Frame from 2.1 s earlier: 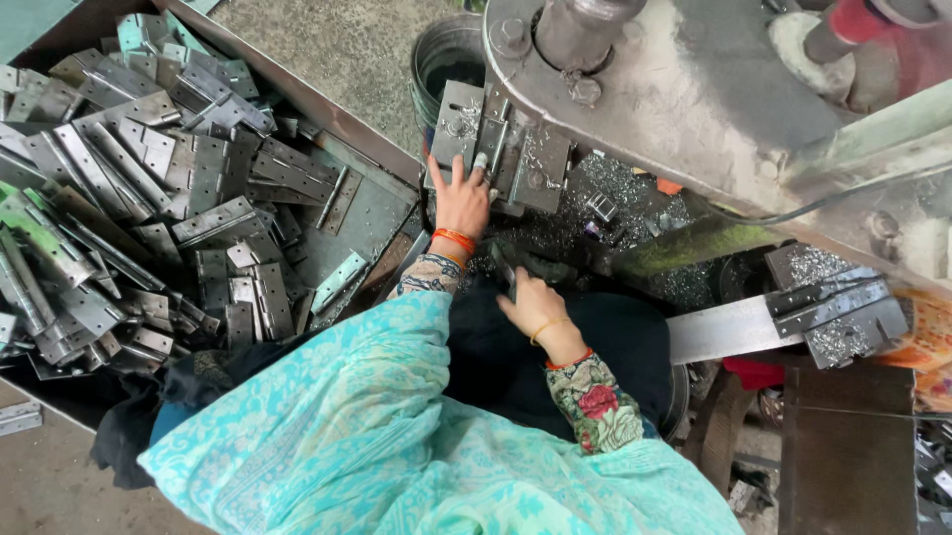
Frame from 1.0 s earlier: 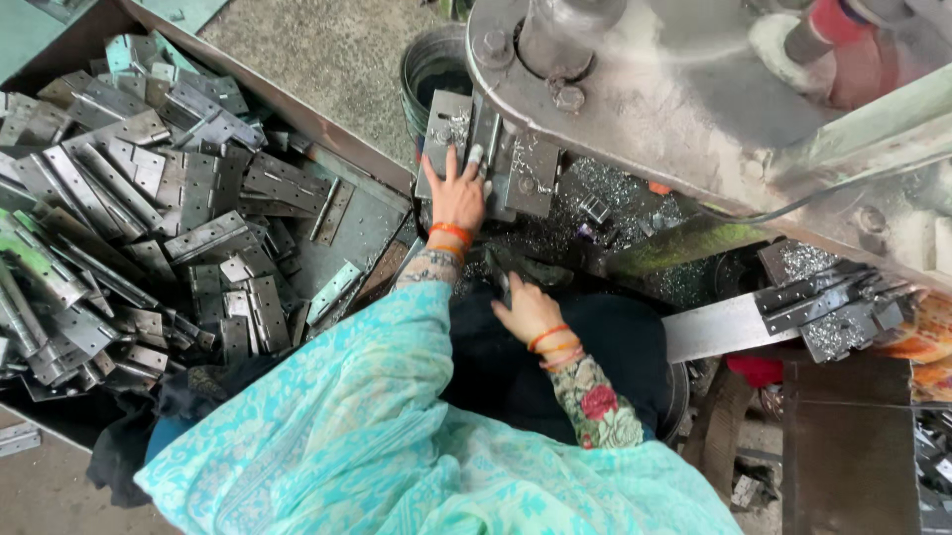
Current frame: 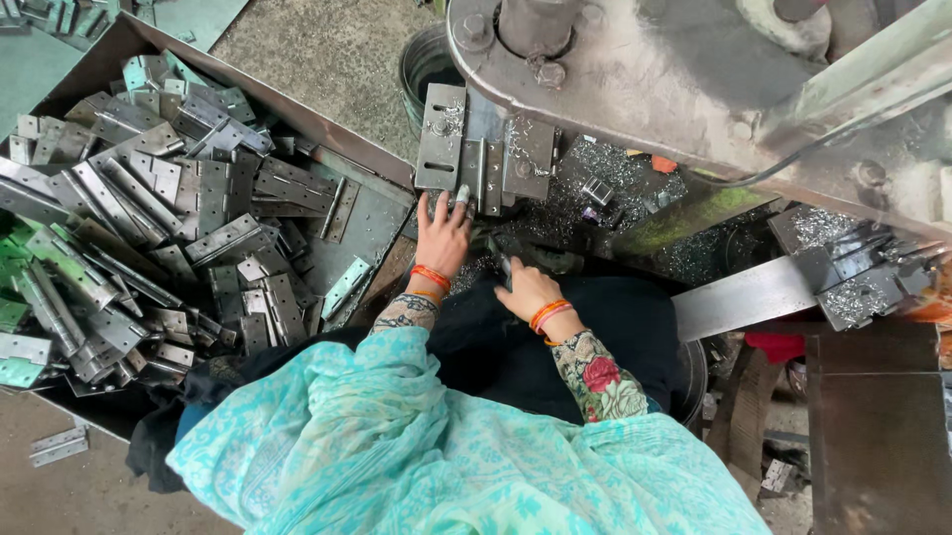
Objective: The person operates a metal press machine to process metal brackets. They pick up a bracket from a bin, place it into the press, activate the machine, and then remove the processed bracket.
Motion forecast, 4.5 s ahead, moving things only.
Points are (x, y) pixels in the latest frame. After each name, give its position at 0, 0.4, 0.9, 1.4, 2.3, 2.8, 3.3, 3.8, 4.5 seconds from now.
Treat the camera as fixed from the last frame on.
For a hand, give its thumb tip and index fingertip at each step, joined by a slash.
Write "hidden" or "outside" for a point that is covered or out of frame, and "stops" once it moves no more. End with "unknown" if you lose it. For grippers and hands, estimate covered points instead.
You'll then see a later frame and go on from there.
steel hinge: (480, 175) (481, 175) (481, 173) (503, 158) (484, 151) (483, 134) (488, 121) (488, 111) (477, 108)
steel hinge: (345, 287) (345, 287) (345, 287) (345, 287) (345, 287) (345, 287) (345, 287) (345, 287) (350, 267)
left hand: (468, 229)/(466, 218) (469, 214)/(468, 203) (461, 211)/(462, 195) (458, 171)/(442, 153) (484, 196)/(475, 185) (479, 176)/(475, 171) (489, 169)/(482, 161) (482, 148)/(481, 138) (352, 266)/(353, 259)
right hand: (497, 291)/(516, 266) (497, 290)/(516, 270) (503, 282)/(513, 269) (549, 181)/(556, 169) (505, 310)/(523, 263) (505, 305)/(523, 263) (503, 305)/(521, 268) (500, 306)/(516, 271) (496, 283)/(511, 249)

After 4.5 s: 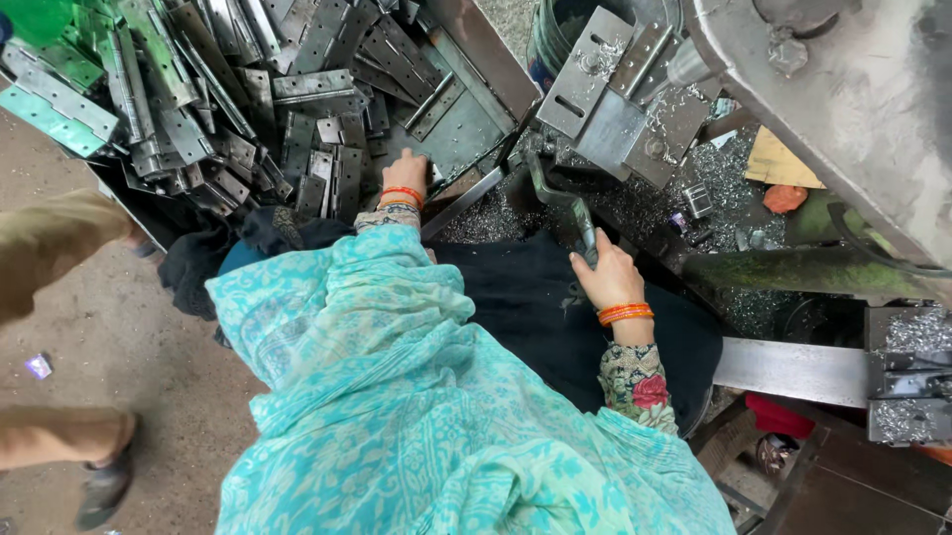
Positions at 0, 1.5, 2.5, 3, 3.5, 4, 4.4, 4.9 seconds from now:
steel hinge: (421, 175) (482, 97) (637, 95) (629, 95) (629, 90) (638, 71) (641, 72) (610, 129)
bent metal press lever: (583, 226) (584, 232) (574, 247) (575, 237) (571, 241) (581, 228) (566, 244) (581, 227)
left hand: (419, 174)/(423, 168) (496, 113)/(475, 88) (592, 176)/(605, 145) (594, 138)/(592, 126) (609, 124)/(603, 116) (607, 119)/(603, 108) (617, 113)/(608, 100) (559, 178)/(563, 160)
right hand: (573, 257)/(599, 229) (568, 260)/(598, 231) (556, 277)/(589, 247) (555, 271)/(586, 241) (555, 268)/(584, 243) (564, 260)/(589, 237) (549, 279)/(582, 249) (561, 255)/(589, 232)

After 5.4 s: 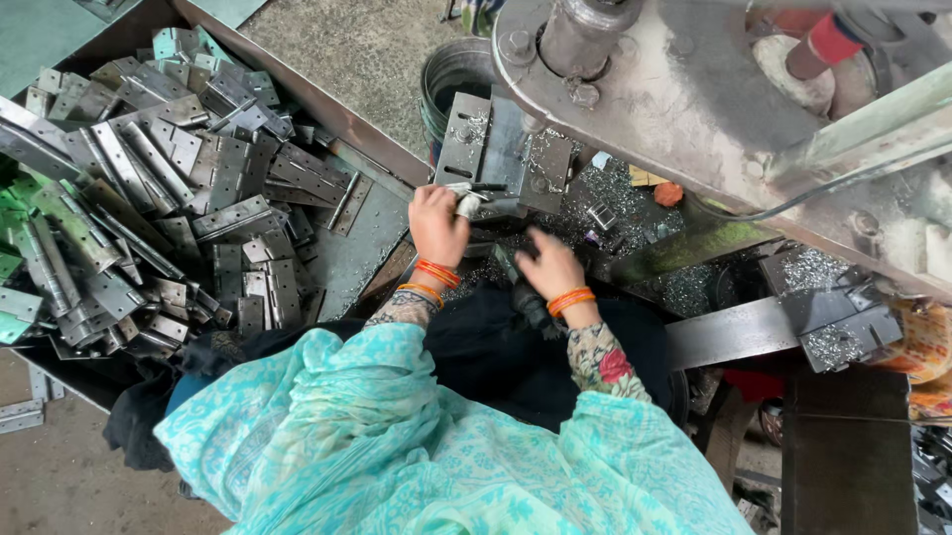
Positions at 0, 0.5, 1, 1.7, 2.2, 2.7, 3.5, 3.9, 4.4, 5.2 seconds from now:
steel hinge: (495, 208) (500, 184) (503, 173) (502, 154) (501, 140) (503, 122) stops
steel hinge: (348, 204) (348, 204) (348, 204) (348, 204) (348, 204) (348, 204) (347, 195) (361, 203) (368, 224) (360, 216)
bent metal press lever: (506, 263) (506, 263) (511, 269) (504, 281) (503, 285) (509, 274) (501, 265) stops
left hand: (462, 212)/(459, 201) (465, 182)/(453, 151) (478, 208)/(485, 199) (492, 189)/(489, 179) (501, 176)/(498, 170) (505, 170)/(496, 159) (371, 218)/(356, 206) (366, 240)/(366, 230) (359, 250)/(352, 244) (353, 234)/(334, 214)
right hand: (519, 256)/(529, 234) (527, 218)/(530, 208) (503, 298)/(526, 259) (498, 312)/(519, 282) (497, 313)/(517, 282) (503, 300)/(519, 280) (502, 288)/(516, 259) stops

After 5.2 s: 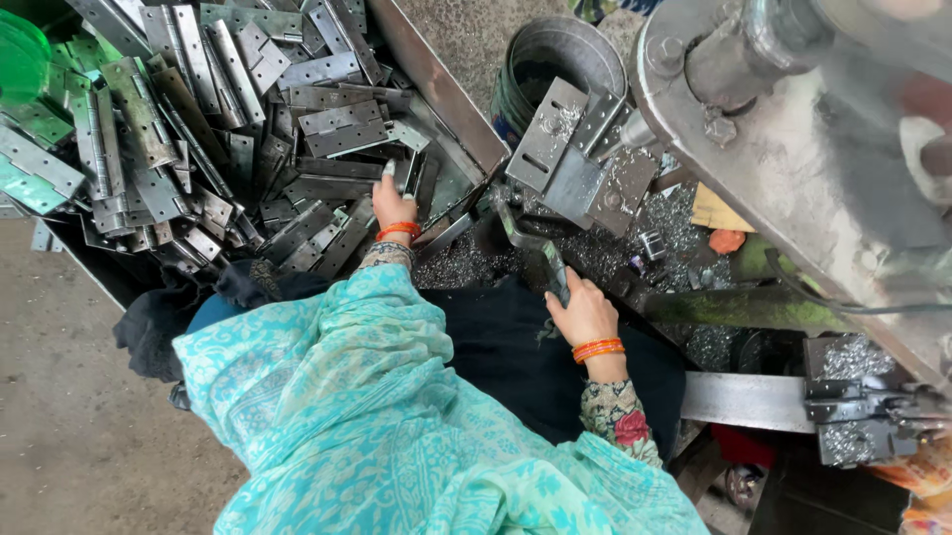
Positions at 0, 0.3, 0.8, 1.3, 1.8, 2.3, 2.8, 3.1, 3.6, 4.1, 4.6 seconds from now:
steel hinge: (418, 175) (409, 148) (567, 181) (585, 159) (587, 148) (587, 155) (587, 140) (595, 117) (598, 138) (564, 187) (585, 201)
bent metal press lever: (555, 267) (554, 270) (561, 263) (559, 267) (542, 278) (543, 285) (534, 298) (554, 268) (542, 292) (552, 273) (555, 262)
left hand: (405, 192)/(392, 167) (393, 161)/(391, 135) (535, 170)/(529, 141) (553, 207)/(552, 198) (554, 204)/(549, 194) (559, 189)/(555, 181) (571, 181)/(566, 175) (577, 173)/(572, 158) (571, 169)/(572, 158) (531, 228)/(532, 215) (545, 195)/(532, 191)
right hand: (549, 295)/(569, 266) (544, 295)/(565, 269) (546, 292)/(567, 266) (541, 291)/(572, 262) (529, 314)/(559, 282) (521, 315)/(552, 286) (516, 322)/(545, 294) (538, 295)/(562, 274) (529, 313)/(556, 284) (534, 294)/(560, 273) (600, 232)/(621, 209)

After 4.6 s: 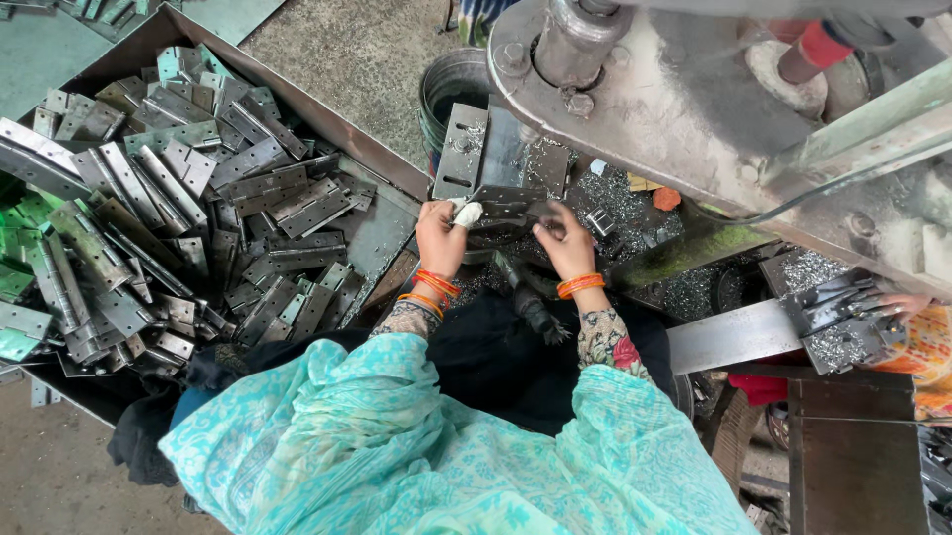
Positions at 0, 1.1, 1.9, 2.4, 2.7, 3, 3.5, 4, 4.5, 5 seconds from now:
steel hinge: (509, 207) (502, 183) (502, 153) (503, 158) (504, 147) stops
bent metal press lever: (506, 269) (502, 293) (510, 278) (510, 296) (500, 299) (501, 310) (495, 276) (500, 281) (514, 263) (532, 271)
left hand: (474, 213)/(462, 213) (489, 220)/(480, 207) (493, 191)/(491, 183) (495, 199)/(491, 188) (497, 183)/(490, 174) (476, 196)/(469, 184) (317, 261)/(308, 248) (297, 244)/(275, 233) (318, 213)/(295, 203) (370, 224)/(352, 205)
right hand: (536, 230)/(549, 204) (493, 329)/(514, 287) (504, 303)/(520, 271) (501, 317)/(519, 279) (493, 332)/(513, 293) (491, 327)/(510, 287) (493, 300)/(506, 272) (498, 308)/(512, 276) (512, 300)/(532, 267) (528, 310)/(547, 276)

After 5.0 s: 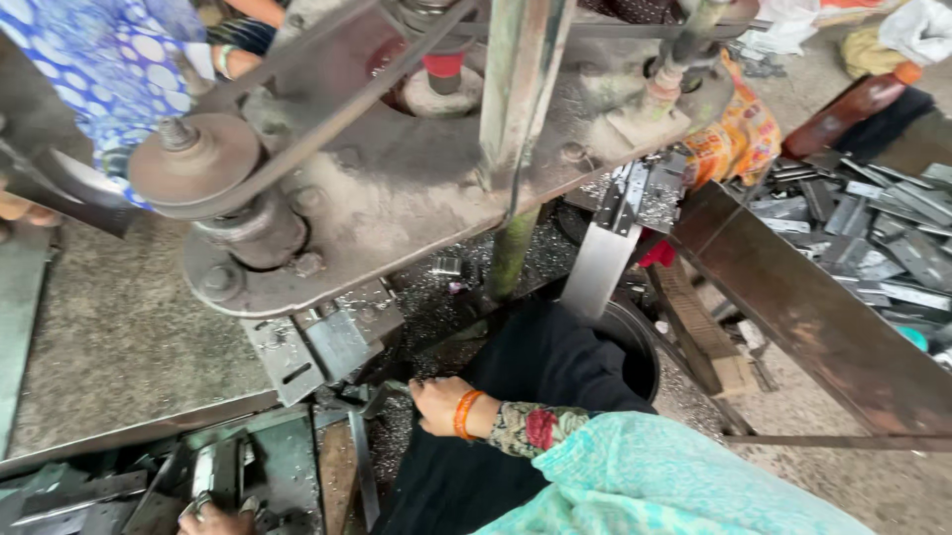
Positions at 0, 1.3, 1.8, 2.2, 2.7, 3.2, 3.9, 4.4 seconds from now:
steel hinge: (217, 473) (176, 452) (310, 357) (290, 331) (294, 328) (294, 327) (290, 323) (283, 308)
bent metal press lever: (399, 388) (367, 400) (380, 410) (380, 409) (395, 422) (384, 399) (393, 416) (390, 406)
left hand: (223, 482)/(188, 485) (187, 473)/(134, 489) (339, 399)/(331, 388) (328, 385)/(323, 378) (331, 377)/(324, 364) (326, 375)/(318, 375) (310, 357)/(301, 356) (305, 338)/(300, 335)
right hand: (421, 424)/(413, 381) (388, 434)/(380, 389) (391, 440)/(384, 397) (392, 442)/(384, 395) (409, 449)/(399, 403) (403, 432)/(391, 385) (411, 445)/(401, 400) (405, 436)/(396, 396)

